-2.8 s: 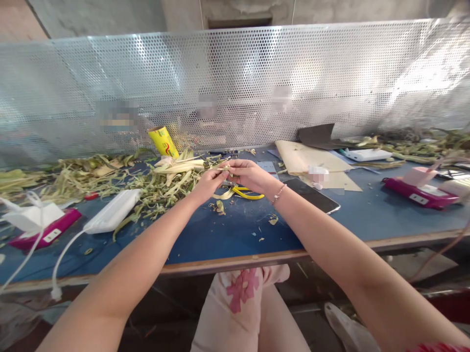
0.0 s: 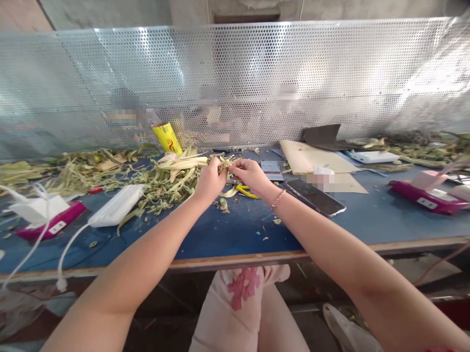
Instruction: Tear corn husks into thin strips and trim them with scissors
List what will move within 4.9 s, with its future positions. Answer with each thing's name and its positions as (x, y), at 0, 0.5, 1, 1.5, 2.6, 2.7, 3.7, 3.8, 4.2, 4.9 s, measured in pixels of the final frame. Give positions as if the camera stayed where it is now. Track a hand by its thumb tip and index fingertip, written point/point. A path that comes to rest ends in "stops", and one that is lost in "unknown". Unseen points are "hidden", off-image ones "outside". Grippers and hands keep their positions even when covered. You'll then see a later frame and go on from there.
red and yellow handled scissors: (242, 189) (242, 189) (240, 185) (245, 186) (240, 164) (240, 162) (244, 158) (244, 158) (247, 155) (246, 163)
small bundle of corn husk strips: (225, 164) (226, 167) (217, 162) (212, 160) (206, 159) (206, 159) (208, 161) (208, 161) (206, 157) (201, 165)
left hand: (225, 169)/(223, 171) (227, 171)/(223, 176) (218, 160)/(215, 167) (212, 156)/(214, 162) (207, 161)/(202, 165) (208, 161)/(205, 164) (210, 162)/(205, 165) (210, 162)/(206, 165) (205, 156)/(207, 161) (203, 163)/(194, 167)
right hand: (229, 168)/(233, 173) (231, 171)/(233, 173) (248, 194)/(249, 189) (252, 191)/(252, 190) (240, 173)/(245, 161) (241, 172)/(245, 160) (248, 164)/(249, 155) stops

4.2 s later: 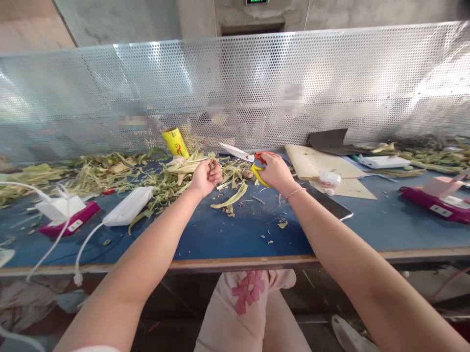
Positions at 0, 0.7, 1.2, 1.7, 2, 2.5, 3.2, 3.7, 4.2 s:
red and yellow handled scissors: (253, 159) (252, 167) (252, 167) (252, 167) (253, 165) (254, 164) (256, 184) (255, 193) (255, 193)
small bundle of corn husk strips: (213, 160) (208, 168) (210, 168) (210, 168) (211, 167) (210, 167) (214, 162) (238, 172) (237, 171)
left hand: (212, 160)/(214, 164) (210, 167)/(201, 170) (213, 168)/(204, 172) (213, 168)/(205, 174) (213, 168)/(205, 174) (212, 166)/(204, 172) (216, 162)/(217, 168) (242, 177)/(238, 185) (242, 174)/(238, 182)
right hand: (253, 168)/(257, 164) (255, 170)/(256, 161) (256, 168)/(256, 163) (256, 167)/(257, 162) (255, 167)/(257, 162) (259, 169)/(261, 169) (258, 187)/(262, 181) (239, 172)/(239, 171) (243, 169)/(240, 171)

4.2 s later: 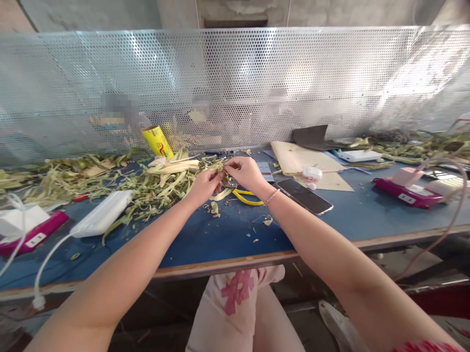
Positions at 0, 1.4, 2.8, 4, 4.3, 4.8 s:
left hand: (226, 174)/(223, 182) (220, 173)/(226, 179) (227, 178)/(224, 172) (207, 170)/(207, 172) (204, 173)/(206, 174) (153, 171)/(151, 174)
right hand: (227, 169)/(224, 171) (226, 169)/(224, 174) (223, 172)/(220, 166) (218, 180)/(218, 183) (218, 184)/(217, 188) (218, 192)/(215, 196)

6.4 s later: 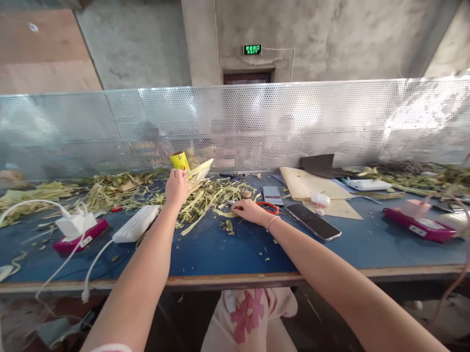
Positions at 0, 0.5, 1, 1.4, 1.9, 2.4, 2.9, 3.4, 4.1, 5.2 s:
broad pale corn husk: (198, 172) (248, 183) (248, 185) (240, 187) (240, 184) (241, 186) (229, 184) (231, 181) (235, 188) (214, 180)
left hand: (184, 176)/(186, 176) (236, 202)/(234, 204) (207, 185)/(207, 186) (226, 189)/(226, 189) (229, 193)/(230, 195) (232, 193)/(230, 199) (218, 189)/(216, 194) (223, 189)/(219, 189) (229, 189)/(227, 192) (210, 180)/(212, 183)
right hand: (235, 210)/(232, 215) (248, 182)/(250, 185) (249, 183)/(250, 185) (241, 186)/(243, 187) (236, 193)/(238, 191) (241, 185)/(243, 188) (258, 178)/(254, 180) (240, 192)/(239, 190) (242, 191)/(244, 188) (246, 187)/(248, 184)

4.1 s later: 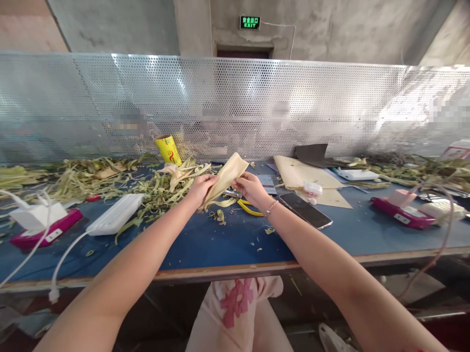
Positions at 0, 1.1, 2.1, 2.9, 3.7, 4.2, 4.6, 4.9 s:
red and yellow handled scissors: (245, 201) (245, 201) (245, 201) (245, 201) (246, 199) (243, 174) (240, 175) (244, 174)
broad pale corn husk: (226, 176) (204, 168) (209, 165) (217, 171) (205, 168) (197, 164) (197, 158) (199, 157)
left hand: (220, 178)/(218, 181) (199, 167)/(201, 171) (218, 176)/(211, 175) (223, 185)/(225, 183) (203, 180)/(203, 179) (205, 178)/(202, 167) (190, 165)/(193, 165) (192, 160)/(195, 155)
right hand: (234, 180)/(236, 177) (238, 176)/(241, 172) (235, 186)/(231, 174) (224, 200)/(219, 189) (251, 207)/(252, 204) (246, 183)/(248, 175) (241, 184)/(246, 177) (244, 182)/(249, 174)

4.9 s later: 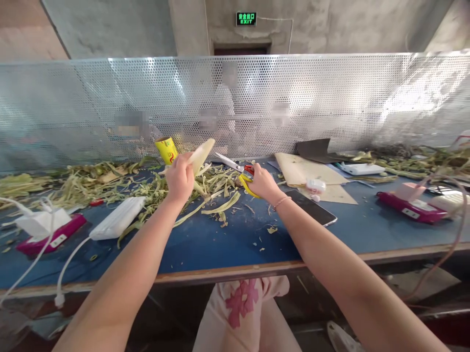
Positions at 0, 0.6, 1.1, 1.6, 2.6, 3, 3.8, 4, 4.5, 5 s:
red and yellow handled scissors: (244, 173) (240, 179) (243, 186) stops
broad pale corn husk: (198, 157) (199, 174) (195, 185) (197, 192) (198, 193) (198, 192) (199, 186) (200, 186) (201, 191) (201, 191)
left hand: (190, 161)/(194, 156) (197, 171)/(196, 174) (199, 180)/(196, 185) (204, 185)/(203, 189) (206, 186)/(205, 190) (206, 187)/(204, 189) (203, 178)/(199, 184) (203, 179)/(199, 185) (206, 183)/(204, 187) (207, 184)/(205, 188)
right hand: (244, 181)/(250, 173) (242, 184)/(249, 180) (239, 195)/(247, 186) (238, 197)/(241, 188) (239, 199)/(243, 190) (241, 197)/(244, 188) (242, 194)/(249, 187) (241, 194)/(247, 187) (240, 198)/(246, 191) (241, 199)/(246, 191)

